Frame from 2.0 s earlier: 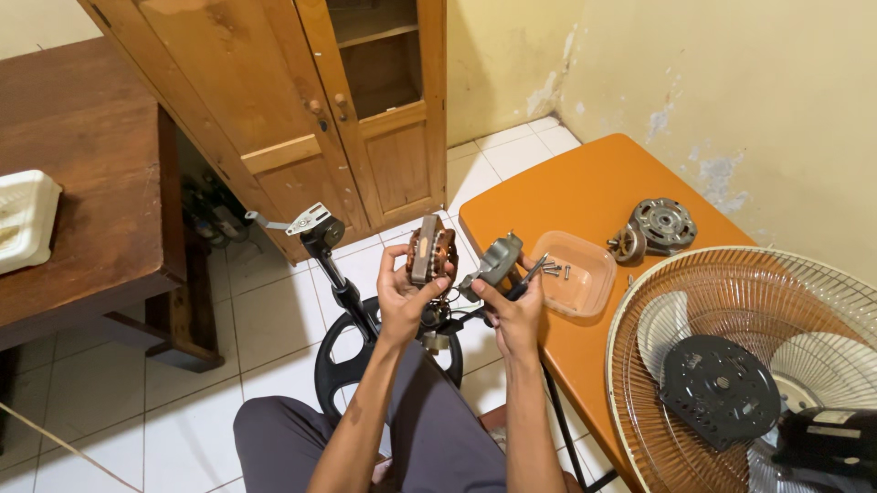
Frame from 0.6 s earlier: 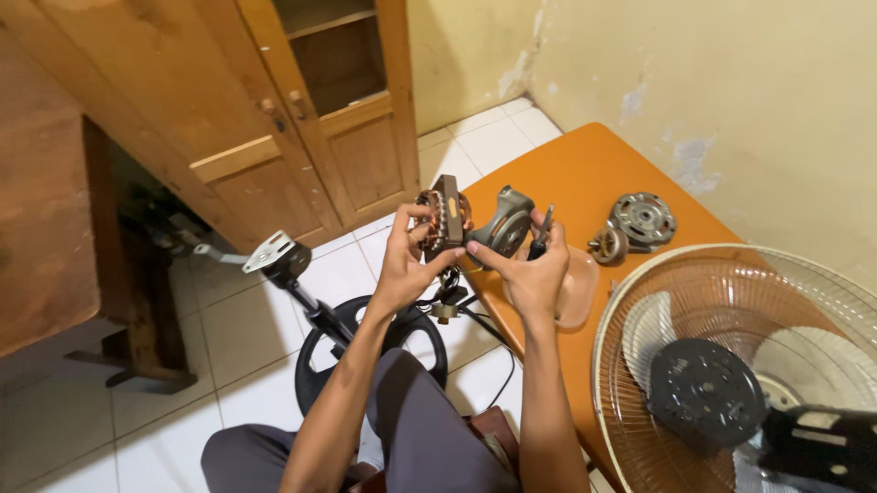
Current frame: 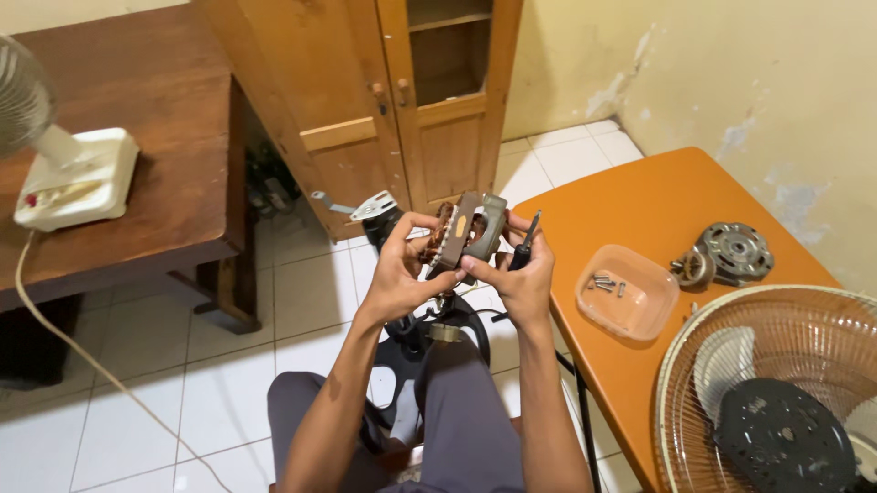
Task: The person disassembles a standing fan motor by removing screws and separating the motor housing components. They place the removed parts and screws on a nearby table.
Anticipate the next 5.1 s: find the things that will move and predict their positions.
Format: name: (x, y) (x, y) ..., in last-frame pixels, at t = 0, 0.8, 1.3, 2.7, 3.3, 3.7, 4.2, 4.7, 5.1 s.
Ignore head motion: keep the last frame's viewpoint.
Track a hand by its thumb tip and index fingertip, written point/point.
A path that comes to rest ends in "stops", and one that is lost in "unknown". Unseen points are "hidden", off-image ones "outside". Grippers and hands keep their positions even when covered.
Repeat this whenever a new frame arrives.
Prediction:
copper-wound motor stator with cord: (456, 231) (269, 217) (246, 156) (384, 78) (582, 80) (626, 135) (628, 180) (623, 189) (624, 193)
gray metal motor end cover: (486, 230) (325, 200) (297, 142) (445, 65) (680, 110) (690, 171) (675, 203) (670, 216) (670, 216)
black-handled screwdriver: (526, 242) (396, 201) hidden hidden (693, 109) (700, 157) hidden hidden hidden
left hand: (461, 276)/(442, 230) (304, 250)/(259, 217) (277, 182)/(237, 157) (393, 126)/(376, 75) (588, 126)/(589, 75) (627, 174)/(635, 133) (608, 214)/(634, 176) (621, 220)/(627, 190) (620, 221)/(625, 198)
right hand: (466, 259)/(501, 212) (322, 234)/(376, 165) (291, 176)/(342, 111) (419, 105)/(473, 58) (623, 123)/(705, 115) (648, 177)/(700, 182) (636, 205)/(693, 206) (634, 228)/(672, 222) (634, 252)/(669, 239)

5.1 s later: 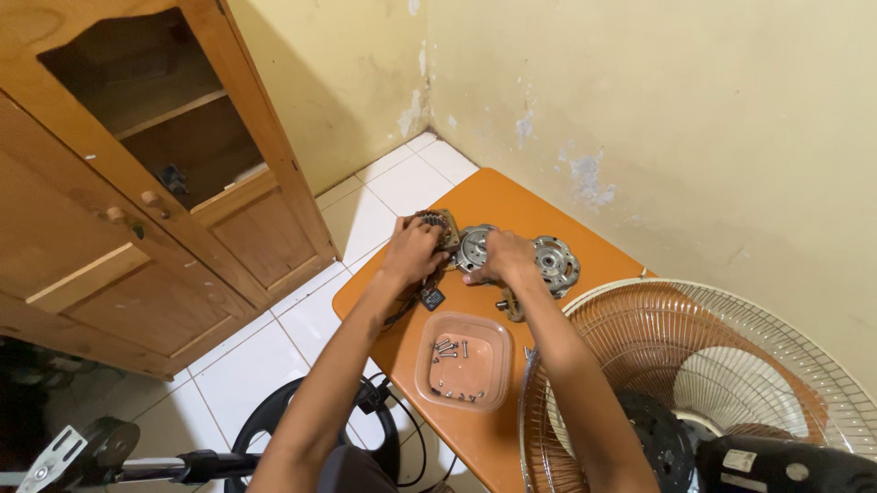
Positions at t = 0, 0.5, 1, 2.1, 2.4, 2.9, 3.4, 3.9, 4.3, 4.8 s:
copper-wound motor stator with cord: (434, 230) (422, 230) (423, 230) (417, 247) stops
black-handled screwdriver: hidden hidden hidden (475, 252) (488, 275) (568, 364) (630, 467) (623, 488) (647, 479) (696, 472)
wire fan grilles stacked with blades and black covers: (692, 400) (692, 400) (692, 400) (692, 400) (692, 400) (692, 400) (647, 422) (628, 417) (646, 407) (672, 392)
left hand: (444, 257)/(439, 232) (436, 248)/(431, 244) (441, 246)/(435, 242) (450, 317)/(441, 296) (501, 358)/(495, 335) (558, 404)/(565, 369) (549, 413)/(581, 374) (530, 402)/(566, 361) (545, 404)/(568, 364) (577, 400)/(593, 359)
right hand: (468, 285)/(496, 257) (467, 279)/(498, 262) (466, 267)/(503, 241) (476, 263)/(495, 245) (504, 290)/(508, 284) (579, 381)/(586, 379) outside/(632, 466) outside/(656, 448) outside/(669, 442) outside/(695, 431)

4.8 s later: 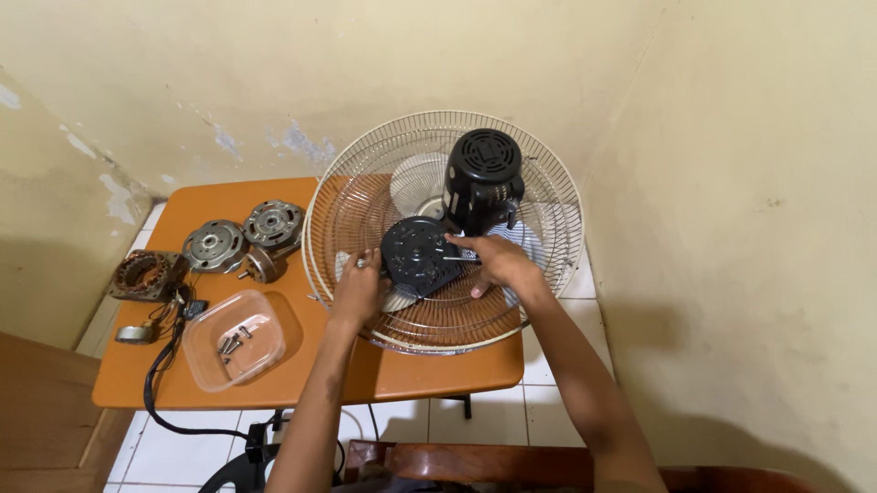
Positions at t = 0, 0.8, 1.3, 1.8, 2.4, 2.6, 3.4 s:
black-handled screwdriver: (463, 259) (450, 268) (330, 312) (316, 334) (360, 353) (330, 358) (222, 423)
wire fan grilles stacked with blades and black covers: (443, 230) (442, 233) (452, 227) (465, 228) stops
pink plastic container of screws: (234, 341) (234, 341) (247, 335) (277, 336) (331, 348) (324, 347) (324, 347)
left hand: (386, 283)/(374, 249) (375, 274)/(370, 247) (250, 313)/(234, 286) (246, 353)/(233, 337) (297, 359)/(286, 339) (277, 360)/(267, 348) (214, 413)/(179, 405)
right hand: (481, 299)/(448, 237) (465, 291)/(444, 242) (333, 320)/(326, 299) (328, 331)/(333, 330) (369, 357)/(376, 349) (327, 366)/(336, 355) (213, 436)/(216, 416)

